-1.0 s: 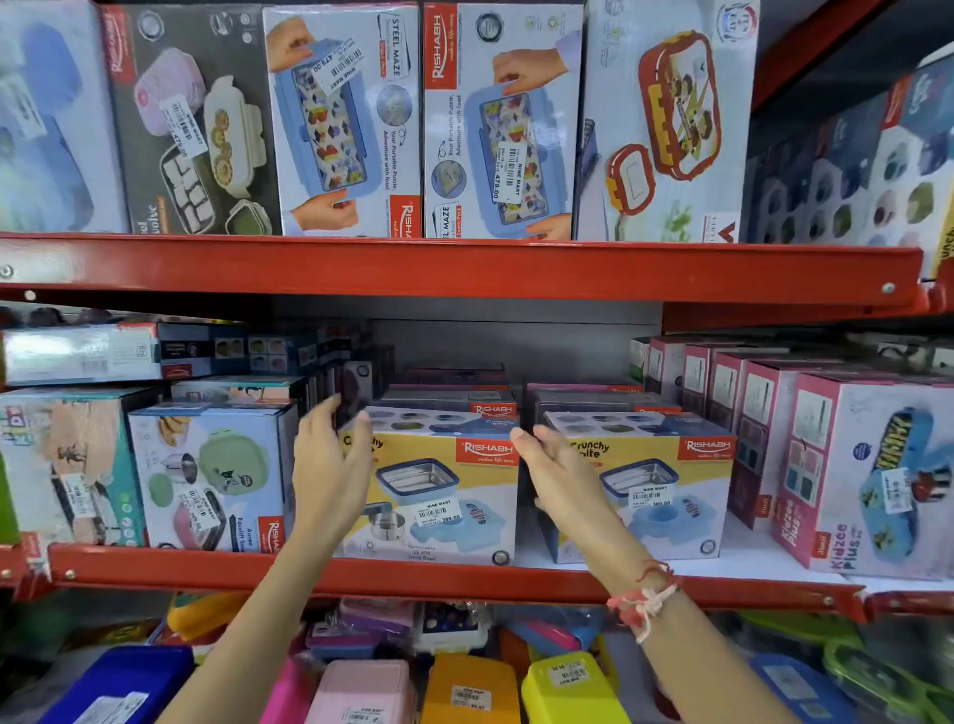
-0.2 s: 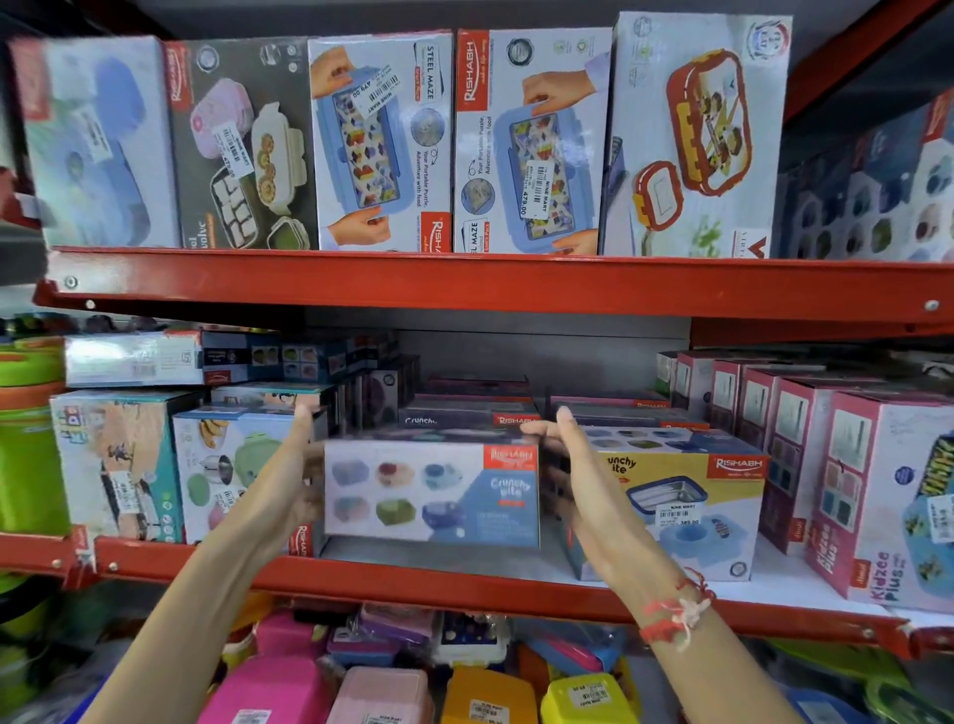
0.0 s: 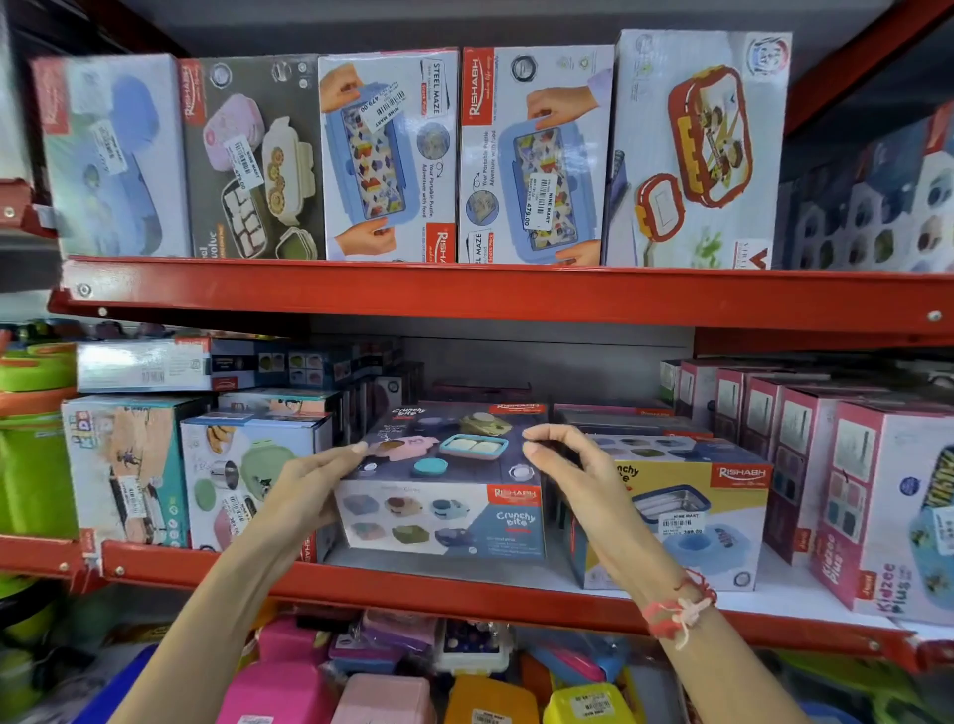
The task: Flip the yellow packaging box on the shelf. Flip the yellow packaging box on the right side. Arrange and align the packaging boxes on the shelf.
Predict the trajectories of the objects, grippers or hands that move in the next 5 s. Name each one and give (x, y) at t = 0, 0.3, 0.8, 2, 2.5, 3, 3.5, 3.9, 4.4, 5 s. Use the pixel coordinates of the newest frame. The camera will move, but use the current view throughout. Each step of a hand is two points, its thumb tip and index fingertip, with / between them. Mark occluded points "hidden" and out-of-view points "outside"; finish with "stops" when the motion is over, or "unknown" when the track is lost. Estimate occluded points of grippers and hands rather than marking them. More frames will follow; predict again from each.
yellow and purple Crunchy Bite box: (444, 479) (457, 481) (464, 499) stops
yellow and purple Crunchy Bite box: (669, 512) (669, 512) (669, 512) (669, 512) (669, 512) (685, 494) (702, 504) (671, 512) stops
left hand: (367, 447)/(379, 458) (383, 508)/(373, 464) (395, 535)/(378, 485) (404, 527)/(362, 479) (564, 489)/(581, 525) (547, 456)/(581, 490) (614, 485)/(608, 447) (595, 508)/(578, 457) (586, 513)/(567, 461) (374, 483)/(356, 459)
right hand: (526, 448)/(520, 438) (525, 504)/(562, 417) (518, 527)/(551, 450) (547, 554)/(550, 501) (808, 492)/(793, 481) (815, 468)/(773, 495) (766, 466)/(777, 437) (743, 507)/(764, 470) (741, 513)/(774, 478) (541, 508)/(548, 471)

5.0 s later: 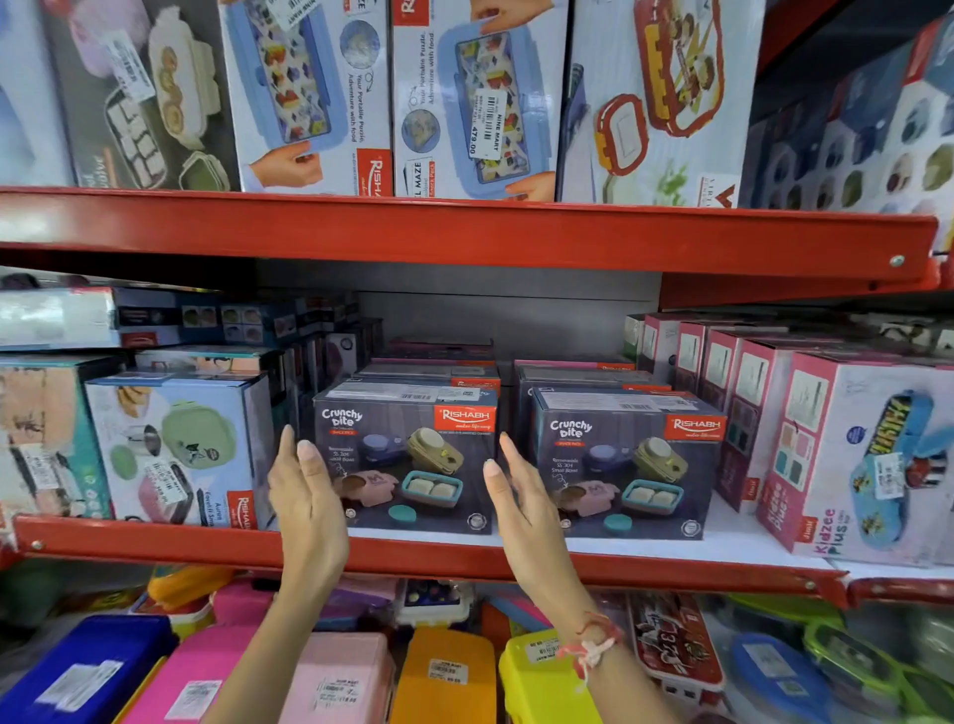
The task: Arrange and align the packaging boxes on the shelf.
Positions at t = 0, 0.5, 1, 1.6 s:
left hand: (309, 445)/(293, 420) (280, 480)/(303, 433) (381, 500)/(384, 469) (556, 480)/(535, 454)
right hand: (489, 467)/(501, 428) (490, 493)/(503, 441) (562, 494)/(558, 451) (717, 468)/(724, 445)

